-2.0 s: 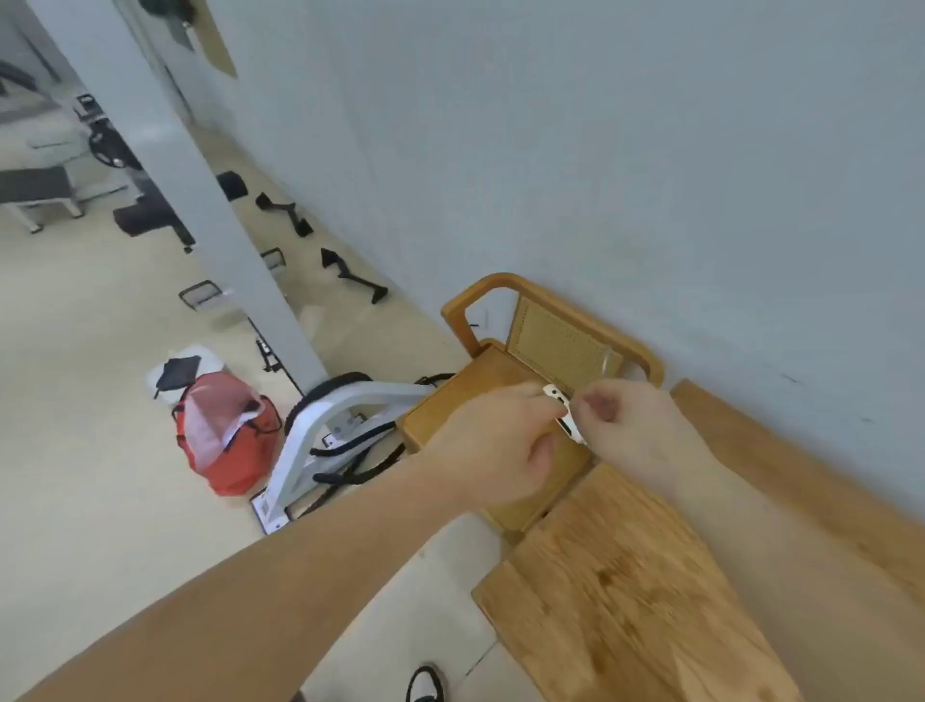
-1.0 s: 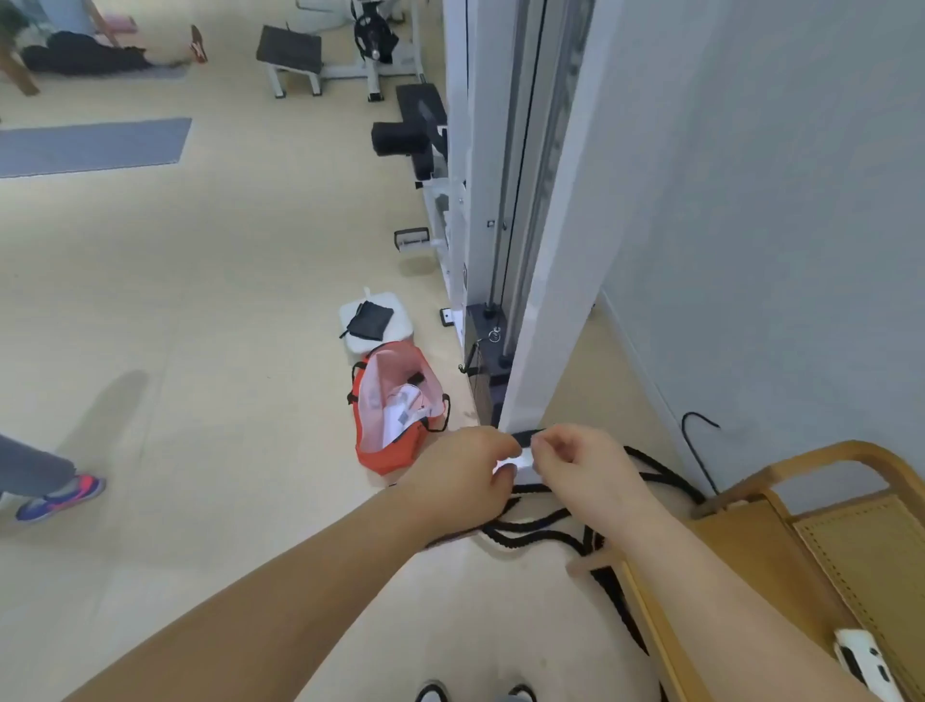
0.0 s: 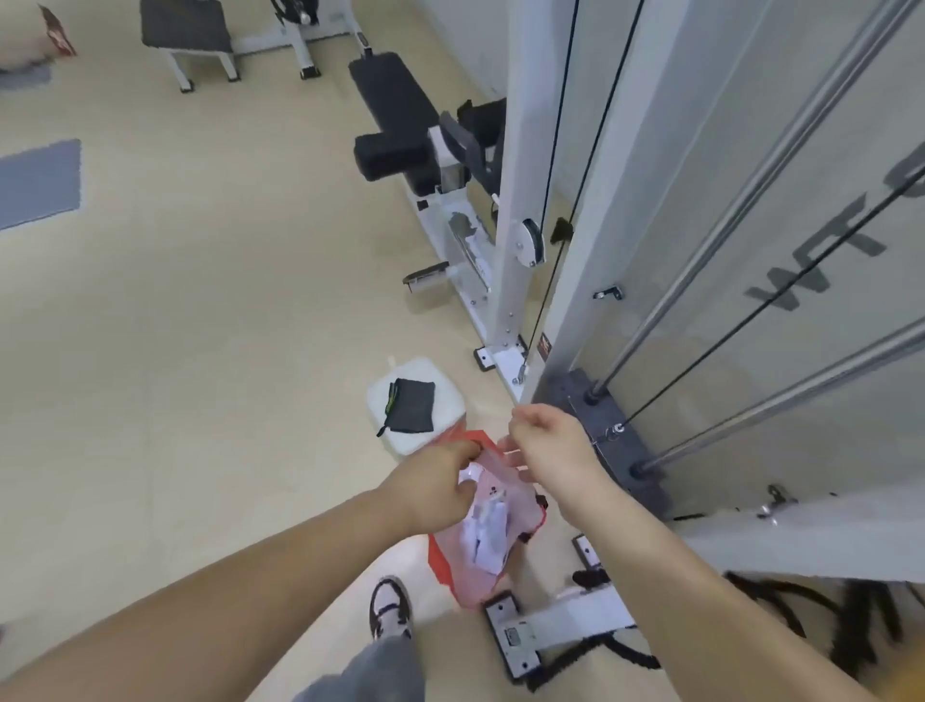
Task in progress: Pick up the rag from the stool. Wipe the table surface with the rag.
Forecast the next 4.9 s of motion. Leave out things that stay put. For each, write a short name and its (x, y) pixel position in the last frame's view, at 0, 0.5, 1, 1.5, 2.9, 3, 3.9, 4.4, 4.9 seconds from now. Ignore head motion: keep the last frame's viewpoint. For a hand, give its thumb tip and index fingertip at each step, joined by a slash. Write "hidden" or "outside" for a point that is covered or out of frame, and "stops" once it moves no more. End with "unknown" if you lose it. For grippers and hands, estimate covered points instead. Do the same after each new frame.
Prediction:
dark gray folded rag: (410, 407) (410, 407) (414, 405) (419, 423) outside outside hidden outside outside
left hand: (464, 478)/(479, 461) (399, 417)/(412, 408) (401, 380)/(403, 383) (404, 392)/(407, 384) unknown
right hand: (521, 426)/(507, 418) (460, 406)/(456, 415) (431, 366)/(435, 365) (443, 363)/(436, 362) outside unknown

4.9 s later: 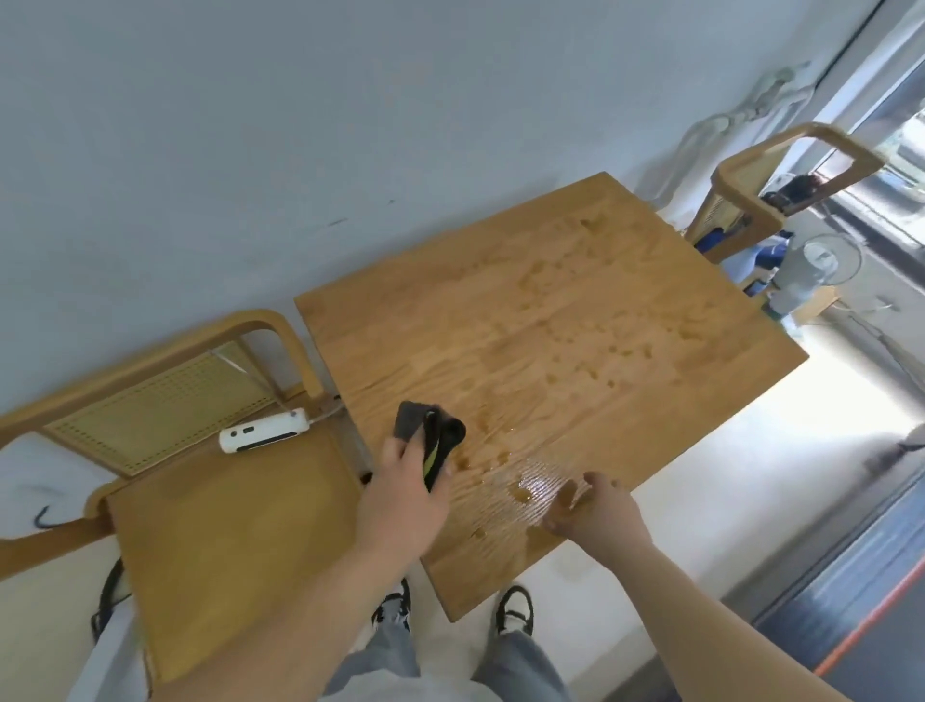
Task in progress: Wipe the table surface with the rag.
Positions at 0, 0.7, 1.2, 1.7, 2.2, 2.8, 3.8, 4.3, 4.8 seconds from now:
dark gray folded rag: (428, 441) (492, 530) (506, 520) (501, 497) (501, 478) (448, 402) (484, 498) (513, 517) (498, 512)
left hand: (447, 457)/(433, 431) (532, 552)/(512, 503) (524, 550)/(524, 496) (500, 531)/(513, 479) (489, 513)/(512, 464) (477, 425)/(471, 384) (497, 533)/(507, 477) (517, 553)/(532, 499) (493, 551)/(511, 502)
right hand: (544, 519)/(585, 474) (556, 522)/(570, 448) (557, 517)/(569, 439) (559, 512)/(565, 441) (559, 518)/(568, 439) (562, 516)/(571, 439) (560, 520)/(575, 437) (563, 501)/(574, 439) (567, 517)/(576, 459)

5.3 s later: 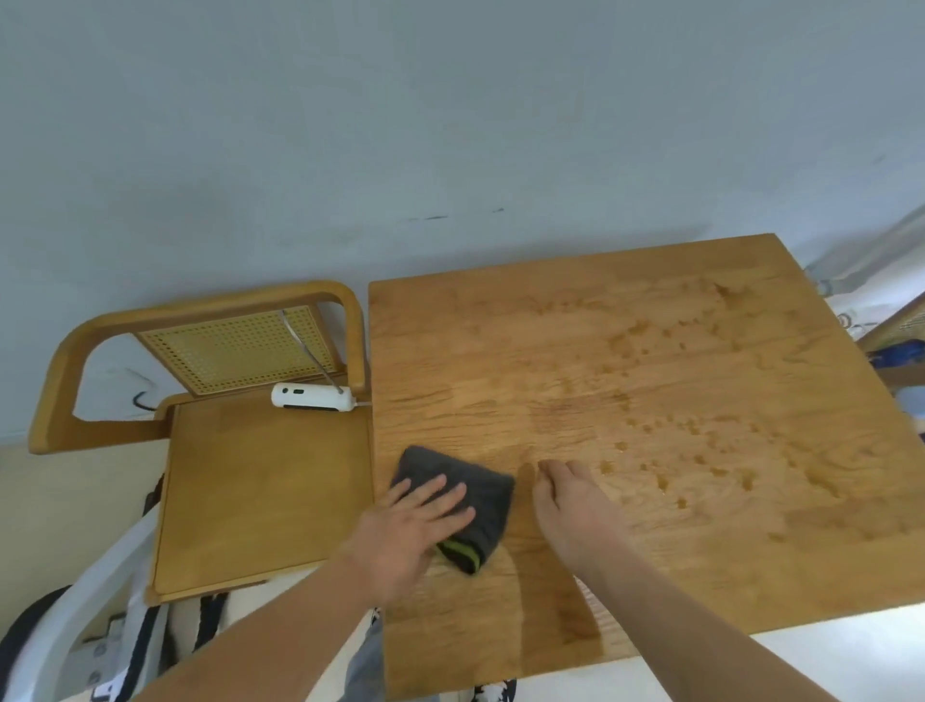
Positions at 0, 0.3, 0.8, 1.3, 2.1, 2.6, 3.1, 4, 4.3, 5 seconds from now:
dark gray folded rag: (454, 502) (493, 454) (511, 407) (504, 400) (515, 294) (495, 280) (446, 321) (427, 326) (409, 287) (447, 311)
left hand: (424, 536)/(469, 495) (496, 501)/(530, 456) (488, 444)/(527, 415) (402, 402)/(405, 343) (387, 406)/(407, 344) (384, 402)/(408, 343) (391, 373)/(374, 336) (385, 373)/(374, 372) (385, 375)/(376, 371) (387, 374)/(368, 363)
right hand: (542, 473)/(539, 461) (539, 446)/(536, 427) (529, 433)/(526, 403) (453, 420)/(466, 399) (482, 310)/(496, 284) (467, 300)/(481, 272) (416, 350)/(422, 319) (415, 360)/(405, 333) (376, 306)/(380, 280) (418, 336)/(422, 306)

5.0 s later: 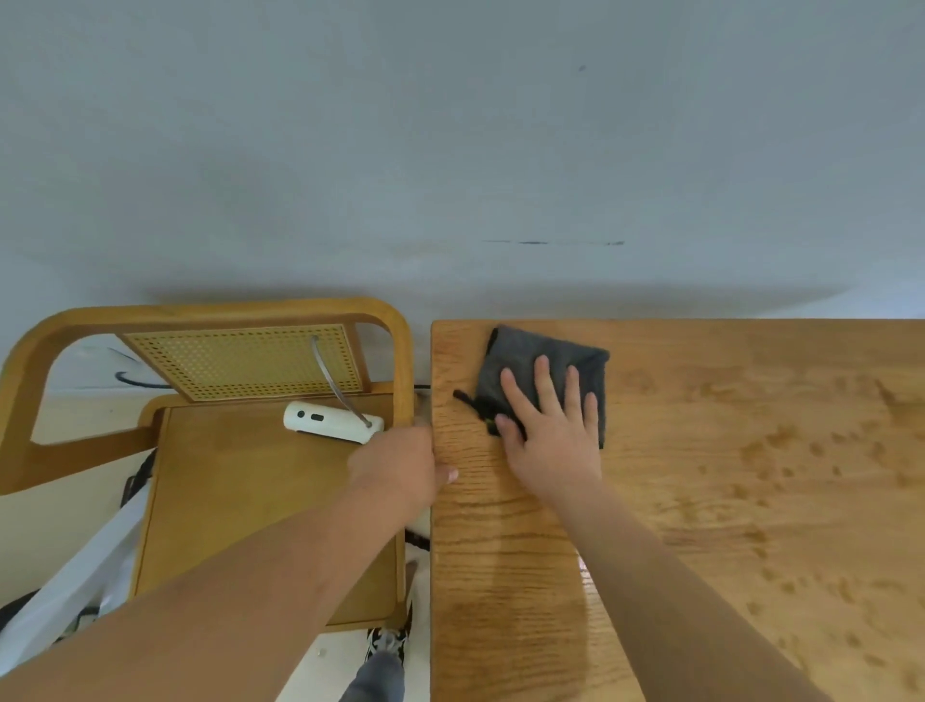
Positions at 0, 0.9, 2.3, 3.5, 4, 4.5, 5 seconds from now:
dark gray folded rag: (543, 386) (613, 462) (618, 519) outside outside outside outside
left hand: (457, 466)/(428, 437) (524, 536)/(517, 416) (527, 535)/(520, 420) outside outside outside outside
right hand: (502, 415)/(508, 370) (586, 515)/(573, 463) (588, 578)/(576, 514) outside outside outside outside

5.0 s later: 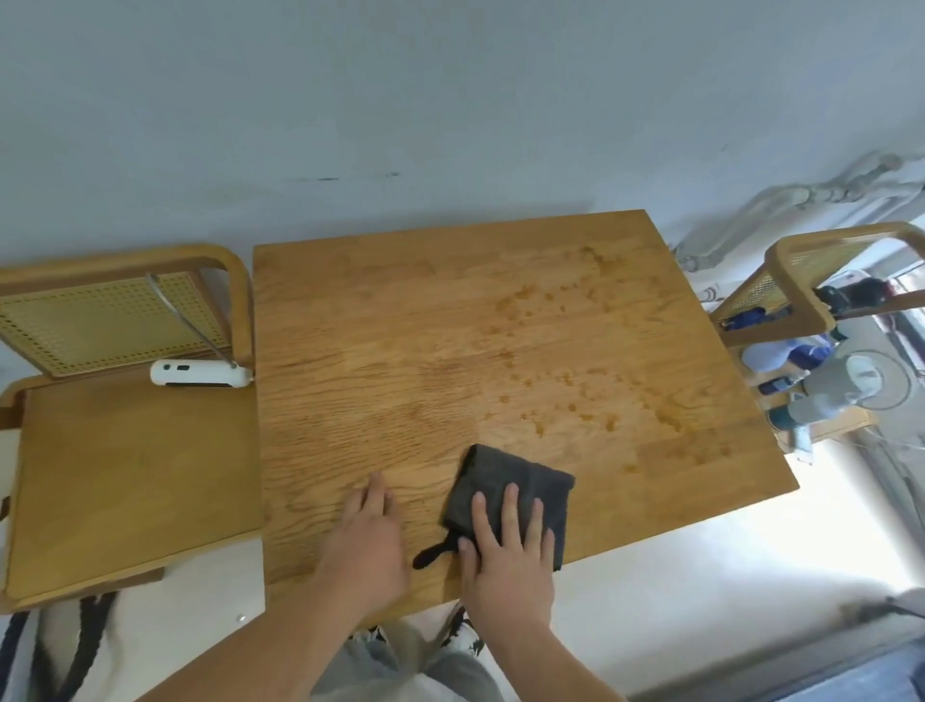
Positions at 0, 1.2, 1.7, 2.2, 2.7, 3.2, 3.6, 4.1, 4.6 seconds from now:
dark gray folded rag: (509, 507) (611, 447) (564, 408) (550, 368) (529, 356) (507, 418) (482, 351) (502, 300) (514, 317)
left hand: (406, 551)/(392, 477) (543, 488)/(524, 463) (450, 473)/(425, 402) (459, 481)/(412, 392) (453, 480)/(414, 394) (458, 471)/(411, 393) (437, 458)/(413, 414) (464, 390)/(424, 311) (483, 383)/(432, 310)
right hand: (463, 534)/(473, 515) (578, 487)/(573, 468) (524, 433)/(528, 402) (510, 389)/(526, 358) (516, 383)/(510, 355) (511, 452)/(487, 421) (464, 384)/(459, 353) (495, 320)/(486, 302) (530, 337)/(503, 323)

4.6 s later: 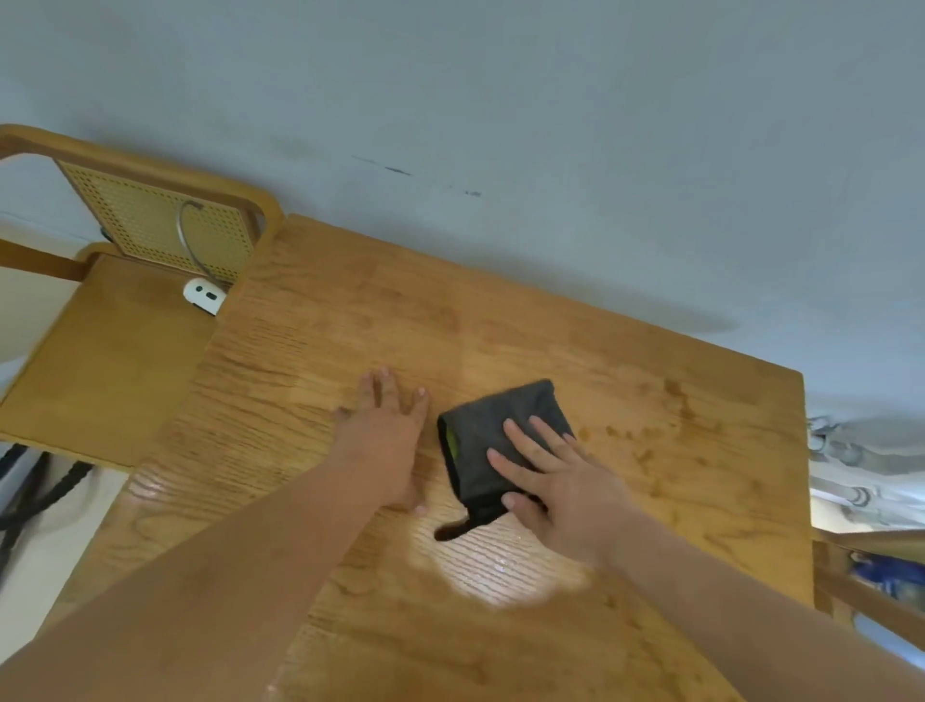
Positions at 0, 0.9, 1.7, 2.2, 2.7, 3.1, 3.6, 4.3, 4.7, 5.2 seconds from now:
dark gray folded rag: (506, 446) (567, 344) (571, 454) (640, 411) (625, 457) (646, 409) (719, 416) (594, 512) (574, 600) (534, 698)
left hand: (425, 506)/(421, 379) (418, 506)/(419, 379) (421, 504)/(420, 381) (523, 523)/(520, 393) (519, 522)/(517, 393) (518, 521)/(515, 393) (520, 523)/(516, 393) (504, 536)/(522, 445) (456, 654)/(502, 556) (467, 648)/(484, 651)
right hand: (507, 488)/(491, 444) (524, 366)/(542, 335) (537, 493)/(547, 443) (631, 435)/(624, 398) (624, 506)/(611, 461) (603, 437)/(619, 399) (681, 430)/(699, 406) (554, 550)/(565, 500) (549, 650)/(551, 591) outside

